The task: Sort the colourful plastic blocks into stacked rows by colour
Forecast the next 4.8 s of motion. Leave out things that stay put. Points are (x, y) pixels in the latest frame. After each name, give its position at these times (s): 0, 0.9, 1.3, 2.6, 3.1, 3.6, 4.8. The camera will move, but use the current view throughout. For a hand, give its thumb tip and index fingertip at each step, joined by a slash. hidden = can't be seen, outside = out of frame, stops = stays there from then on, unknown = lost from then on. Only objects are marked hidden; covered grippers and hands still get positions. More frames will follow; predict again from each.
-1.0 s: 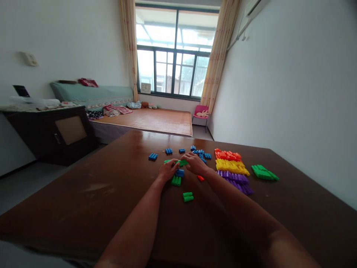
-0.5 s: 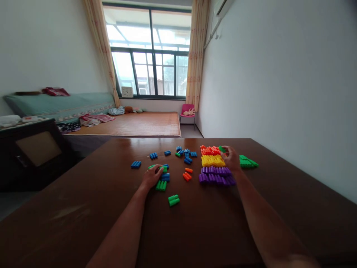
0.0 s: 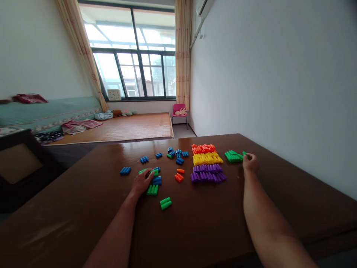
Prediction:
green plastic block: (156, 172) (156, 172) (155, 174) (232, 153) hidden hidden hidden
small green block: (170, 156) (170, 156) (170, 156) (170, 156) (170, 156) hidden (225, 159)
right hand: (245, 155)/(247, 154) (179, 163)/(176, 159) (157, 175)/(150, 171) (227, 151)/(231, 150) (173, 161)/(169, 160) (170, 159)/(169, 158) (225, 161)/(226, 160)

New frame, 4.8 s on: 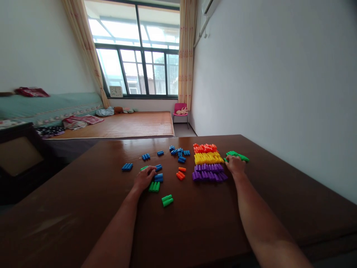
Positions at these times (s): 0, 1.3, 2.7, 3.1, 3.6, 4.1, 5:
green three-tube block: (155, 186) (151, 188) (234, 153) (237, 155) hidden hidden hidden
right hand: (226, 161)/(227, 160) (152, 195)/(150, 186) (233, 155)/(234, 151) (238, 157)/(239, 151) (229, 159)/(228, 157) (229, 158)/(229, 156) (163, 208)/(160, 201)

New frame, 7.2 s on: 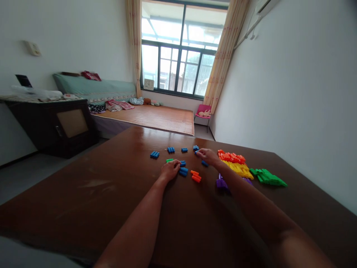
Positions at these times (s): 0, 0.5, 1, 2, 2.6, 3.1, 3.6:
small orange block: (195, 173) (195, 173) (195, 173) (189, 184) (230, 152) hidden hidden
orange two-tube block: (196, 179) (196, 179) (196, 179) (196, 179) (196, 179) (196, 179) (194, 187)
bunch of blue blocks: (199, 153) (190, 157) (191, 168) stops
right hand: (197, 154)/(197, 155) (187, 163)/(189, 157) (181, 151)/(181, 149) (189, 185)/(189, 183) (230, 152)/(232, 153) (210, 159)/(211, 158) (196, 193)/(194, 186)

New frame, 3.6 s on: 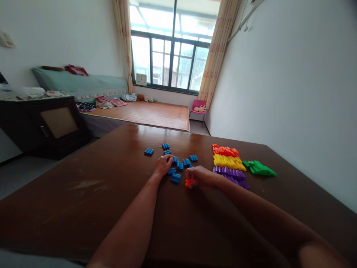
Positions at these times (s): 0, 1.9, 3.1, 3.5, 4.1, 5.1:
green plastic block: (164, 158) (164, 158) (164, 158) (164, 158) (162, 159) (253, 162)
orange two-tube block: (190, 182) hidden (210, 149) stops
left hand: (172, 158)/(174, 158) (172, 159)/(174, 159) (162, 152)/(165, 151) (158, 151)/(160, 150) (155, 151)/(157, 149) (162, 152)/(163, 152)
right hand: (190, 188)/(188, 181) (210, 141)/(215, 143) (188, 157)/(189, 154) (189, 157)/(189, 155) (163, 160)/(162, 158) (251, 158)/(255, 159)

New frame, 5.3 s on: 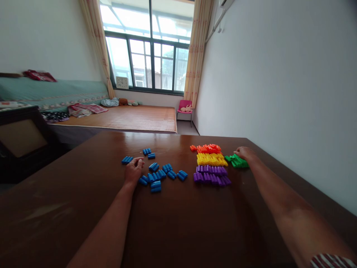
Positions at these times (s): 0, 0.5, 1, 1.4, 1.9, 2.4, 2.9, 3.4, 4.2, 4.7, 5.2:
bunch of blue blocks: (163, 173) (163, 173) (155, 175) (154, 176) (161, 191) (168, 187) (168, 182) stops
blue plastic block: hidden hidden hidden hidden hidden (189, 209) (212, 213) (216, 219) (226, 234) stops
blue plastic block: hidden hidden hidden hidden hidden hidden hidden hidden (188, 219) (213, 204) (213, 204)
left hand: (141, 160)/(143, 159) (134, 157)/(137, 154) (139, 151)/(138, 148) (153, 163)/(158, 163) (158, 180)/(161, 177) (167, 213)/(164, 191) (168, 210)/(167, 195) (170, 208)/(169, 193) (165, 204)/(166, 190) (167, 204)/(169, 188) (167, 200)/(170, 186)
right hand: (234, 152)/(236, 153) (179, 171)/(178, 166) (164, 172)/(165, 165) (163, 173)/(163, 166) (172, 180)/(171, 174) (185, 194)/(184, 183) (204, 199)/(209, 194) (197, 199)/(196, 190) (189, 219)/(187, 206) (227, 187)/(226, 186) (177, 193)/(175, 185)

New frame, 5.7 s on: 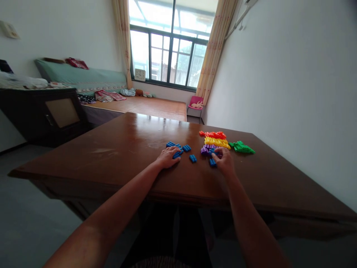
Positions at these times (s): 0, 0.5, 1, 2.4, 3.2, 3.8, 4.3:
blue plastic block: (214, 151) (228, 165) (228, 165) (228, 165) (228, 165) hidden hidden
blue plastic block: hidden hidden hidden hidden (185, 159) (221, 155) (220, 162)
blue plastic block: hidden hidden hidden hidden (175, 157) (191, 153) (210, 162)
left hand: (180, 159)/(181, 151) (176, 149)/(179, 148) (171, 147)/(175, 148) (175, 151)/(177, 152) (176, 160)/(176, 157) (192, 157)/(193, 153) (211, 165)/(213, 161)
right hand: (213, 155)/(215, 153) (224, 156)/(225, 158) (181, 155)/(178, 151) (205, 166)/(203, 162) (185, 162)/(183, 157) (219, 158)/(217, 152) (219, 164)/(215, 157)

